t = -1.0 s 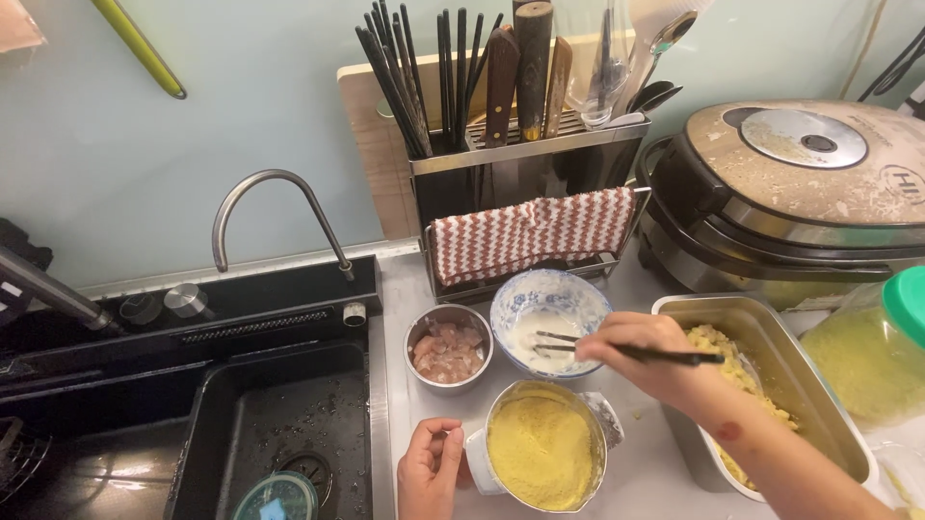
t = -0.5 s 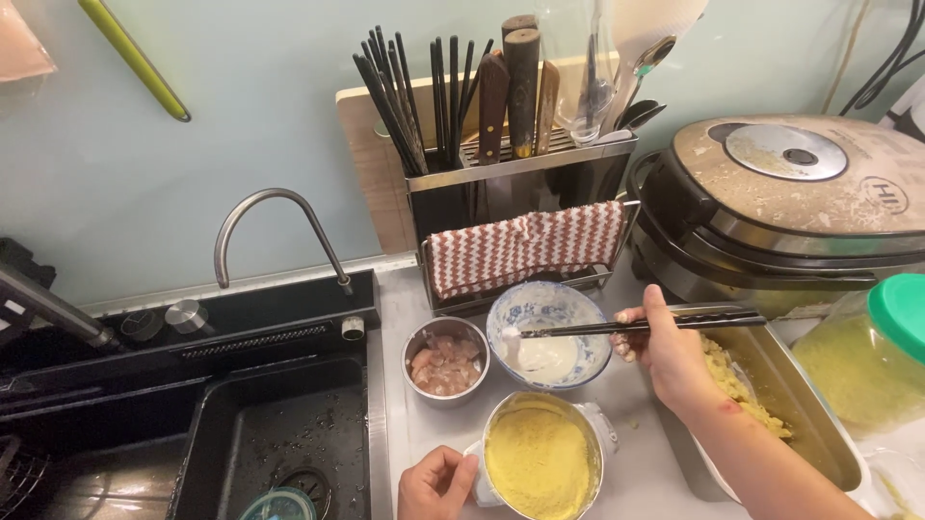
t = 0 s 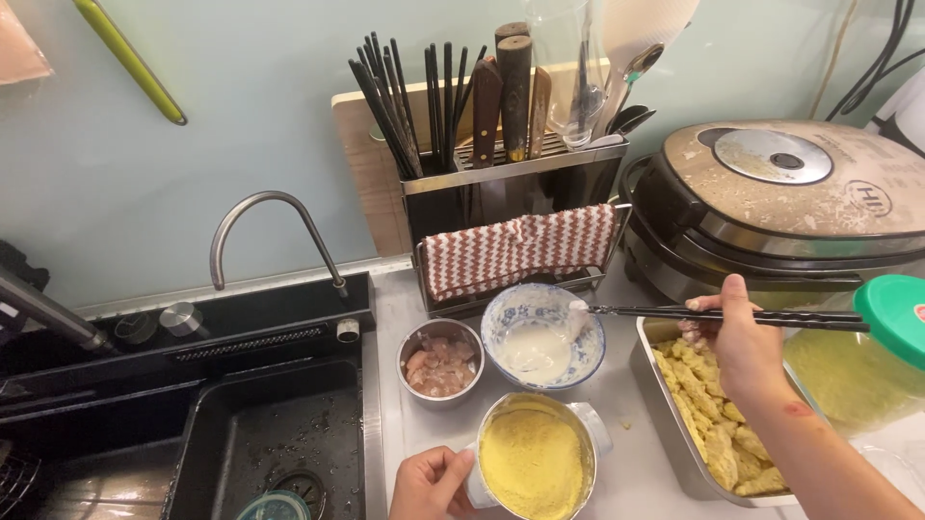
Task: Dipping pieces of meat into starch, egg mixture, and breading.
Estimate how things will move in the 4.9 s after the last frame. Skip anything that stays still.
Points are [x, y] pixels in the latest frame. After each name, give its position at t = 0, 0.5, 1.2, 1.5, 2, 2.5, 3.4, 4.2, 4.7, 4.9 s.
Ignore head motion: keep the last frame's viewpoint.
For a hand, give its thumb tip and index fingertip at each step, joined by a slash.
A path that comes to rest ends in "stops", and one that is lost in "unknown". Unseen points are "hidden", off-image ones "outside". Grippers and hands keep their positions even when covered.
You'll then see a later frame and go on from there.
pair of black chopsticks: [727, 315] [739, 318] [658, 374] [565, 276] [523, 274] stops
small strip of meat: [577, 318] [581, 311] [518, 440] [518, 440] [518, 440] hidden hidden hidden hidden hidden
right hand: [734, 280]/[696, 308] [757, 280]/[716, 306] [616, 361]/[607, 382] [564, 208]/[561, 270] [542, 349]/[539, 349] [520, 459]/[515, 442] [516, 454]/[503, 422] [513, 455]/[500, 423] [517, 457]/[502, 429] [517, 457]/[503, 430]

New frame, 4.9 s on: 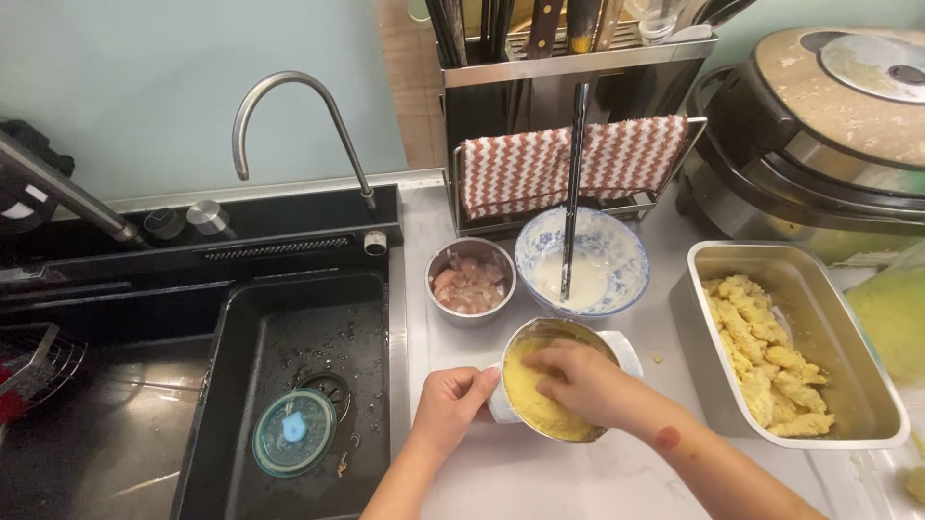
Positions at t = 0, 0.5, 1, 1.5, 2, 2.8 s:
small strip of meat: hidden hidden hidden [545, 356] [733, 288] hidden
right hand: [541, 388]/[528, 361] [544, 379]/[527, 350] [544, 382]/[525, 349] [546, 373]/[528, 362] [726, 308]/[729, 280] [558, 208]/[568, 223]

